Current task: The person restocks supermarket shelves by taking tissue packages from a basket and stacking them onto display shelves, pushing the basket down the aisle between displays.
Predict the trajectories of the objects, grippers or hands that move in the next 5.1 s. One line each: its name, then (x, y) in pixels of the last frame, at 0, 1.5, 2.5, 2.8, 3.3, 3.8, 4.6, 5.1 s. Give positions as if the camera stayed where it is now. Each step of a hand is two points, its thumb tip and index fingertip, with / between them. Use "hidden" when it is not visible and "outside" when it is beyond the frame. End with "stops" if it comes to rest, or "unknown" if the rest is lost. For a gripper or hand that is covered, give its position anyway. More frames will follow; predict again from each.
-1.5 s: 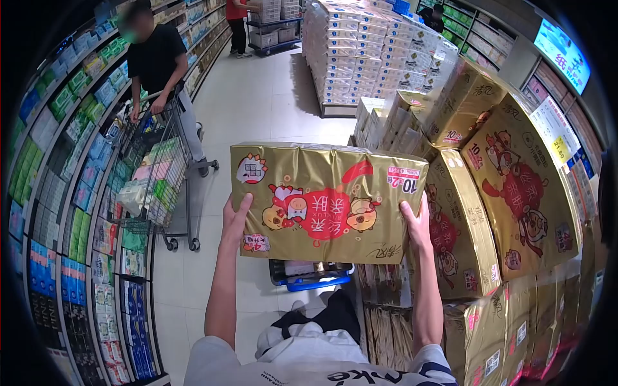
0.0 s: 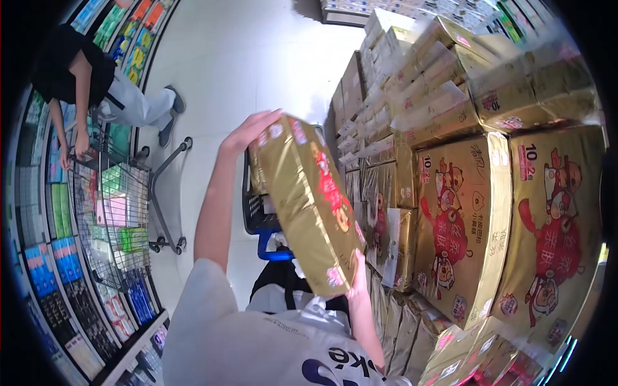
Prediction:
large gold tissue pack with red cartoon print: (309, 205) (316, 112) (314, 208) (304, 187) (303, 185) (304, 182) (337, 168) (339, 182)
left hand: (277, 113)/(284, 118) (203, 105)/(217, 96) (267, 193)/(281, 201) (268, 198)/(266, 198) (278, 200)/(280, 191) (266, 206)/(266, 201) (302, 177)/(299, 171) (304, 173)/(303, 176)
right hand: (356, 250)/(339, 245) (398, 160)/(395, 158) (324, 214)/(308, 187) (329, 226)/(310, 193) (324, 209)/(309, 195) (323, 205)/(307, 189) (332, 204)/(371, 183) (331, 220)/(371, 199)

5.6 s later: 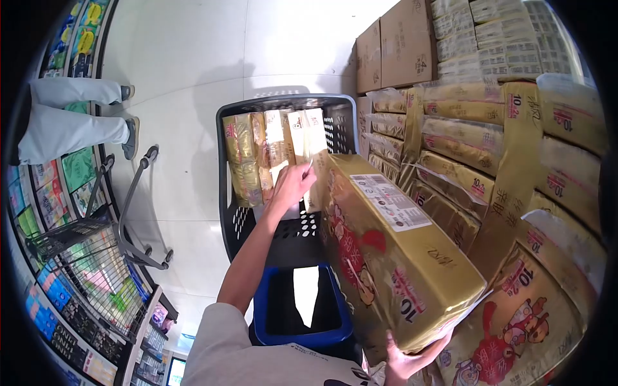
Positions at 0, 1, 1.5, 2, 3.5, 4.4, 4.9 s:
large gold tissue pack with red cartoon print: (391, 251) (321, 188) (320, 182) (334, 195) (415, 301) (366, 253) (330, 207)
beige tissue pack with plastic handle: (309, 154) (173, 266) (198, 246) (266, 251) (301, 177) (257, 189) (257, 189)
left hand: (313, 175)/(308, 179) (180, 286)/(188, 299) (214, 284)/(216, 293) (251, 274)/(247, 277) (321, 173)/(318, 176) (271, 194)/(298, 194) (260, 156)/(279, 160)
right hand: (385, 334)/(450, 322) (323, 205)/(357, 176) (315, 208)/(350, 187) (328, 219)/(363, 203) (412, 385)/(477, 357) (418, 334)/(443, 311) (341, 280)/(356, 264)

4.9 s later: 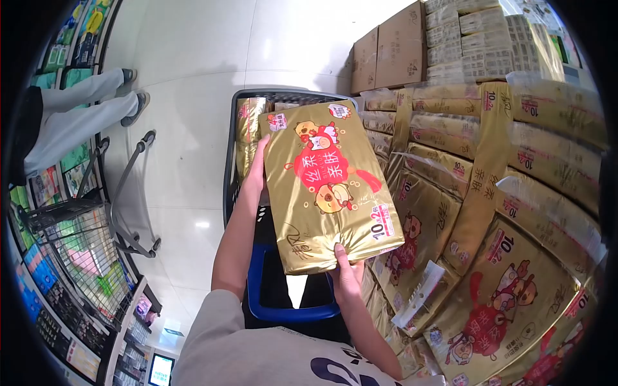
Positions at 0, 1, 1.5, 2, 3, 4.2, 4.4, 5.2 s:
large gold tissue pack with red cartoon print: (328, 183) (312, 182) (320, 172) (321, 120) (322, 107) (310, 107) (321, 102) (305, 104)
left hand: (267, 136)/(282, 142) (276, 137)/(273, 141) (255, 148)/(277, 153) (264, 147)/(285, 150) (287, 185)/(282, 172) (270, 146)/(272, 131) (262, 135)/(272, 122) (264, 152)/(259, 138)
right hand: (338, 248)/(350, 237) (319, 243)/(310, 237) (337, 252)/(325, 239) (327, 166)/(368, 97) (344, 133)/(334, 78) (325, 103)/(309, 77) (342, 108)/(326, 74) (333, 128)/(350, 72)

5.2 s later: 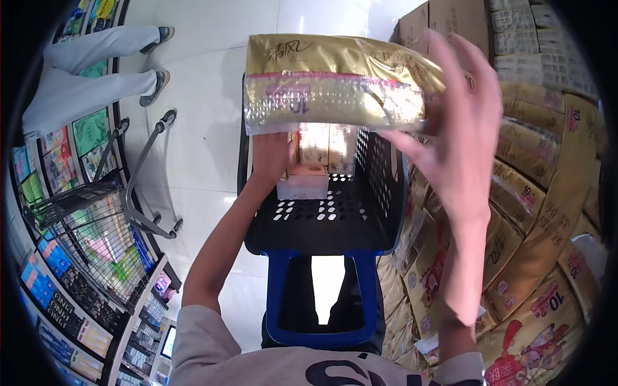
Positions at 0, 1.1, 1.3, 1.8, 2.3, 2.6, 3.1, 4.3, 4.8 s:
large gold tissue pack with red cartoon print: (348, 85) (353, 86) (356, 86) (325, 144) (359, 228) (400, 249) (420, 224) (403, 222) (399, 223)
left hand: (292, 141)/(287, 124) (296, 129)/(283, 105) (306, 123)/(287, 100) (239, 132)/(242, 109) (235, 214)/(254, 170) (423, 209)/(456, 172) (370, 180)/(386, 152) (317, 187)/(324, 176) (309, 189)/(315, 178)
right hand: (393, 129)/(433, 42) (411, 139)/(426, 114) (425, 152)/(470, 106) (417, 213)/(476, 164) (413, 333)/(439, 320) (354, 340)/(412, 323) (375, 298)/(417, 286) (387, 278)/(442, 267) (384, 278)/(439, 265)

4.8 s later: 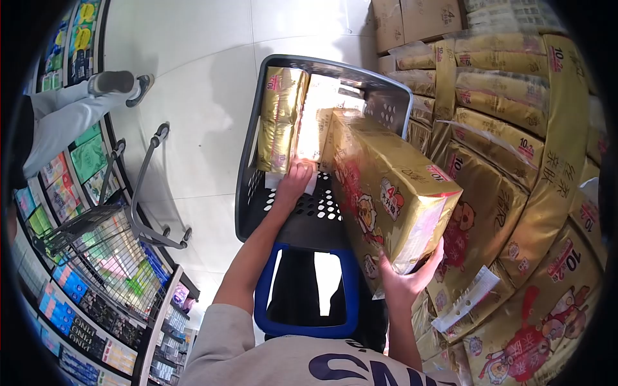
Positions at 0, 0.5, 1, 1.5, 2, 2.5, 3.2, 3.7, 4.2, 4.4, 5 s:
large gold tissue pack with red cartoon print: (388, 193) (376, 197) (375, 195) (384, 187) (370, 145) (350, 115) stops
black shopping basket with blue handle: (321, 166) (321, 166) (306, 187) (287, 234) (301, 258) (317, 281) (342, 288) (324, 297) (280, 276) (268, 266) (245, 235)
left hand: (304, 177)/(308, 165) (301, 201)/(303, 179) (276, 271)/(266, 250) (281, 315)/(273, 307) (280, 317)/(276, 315) (308, 338)/(301, 333) (300, 315)/(293, 312) (306, 323)/(301, 319) (298, 320)/(297, 314) (298, 316)/(296, 310) (283, 313)/(279, 309)
right hand: (385, 255)/(440, 234) (361, 252)/(419, 235) (373, 247)/(429, 230) (386, 246)/(455, 231) (422, 176)/(455, 162) (366, 298)/(385, 288) (324, 329)/(336, 320) (340, 324)/(347, 316) (337, 317)/(345, 300) (332, 316)/(344, 301) (336, 299)/(344, 289)

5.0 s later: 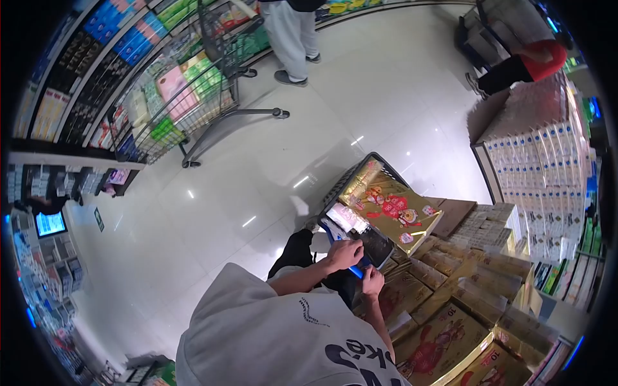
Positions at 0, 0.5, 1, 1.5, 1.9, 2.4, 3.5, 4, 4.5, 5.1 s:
black shopping basket with blue handle: (369, 217) (403, 211) (427, 208) (431, 206) (428, 212) (414, 224) (381, 254) (369, 267) (368, 274) (382, 335)
left hand: (362, 249)/(358, 248) (381, 230)/(377, 231) (402, 208)/(395, 210) (404, 200)/(396, 204) (403, 201)/(394, 205) (385, 210)/(376, 213) (350, 266)/(340, 265) (338, 286)/(327, 283) (335, 286)/(323, 283) (363, 333)/(367, 328)
right hand: (370, 265)/(364, 269) (386, 250)/(380, 255) (406, 232)/(400, 235) (411, 226)/(403, 231) (408, 229)/(400, 233) (390, 241)/(383, 243) (338, 285)/(345, 281) (327, 295)/(337, 289) (328, 302)/(337, 295) (360, 372)/(368, 362)

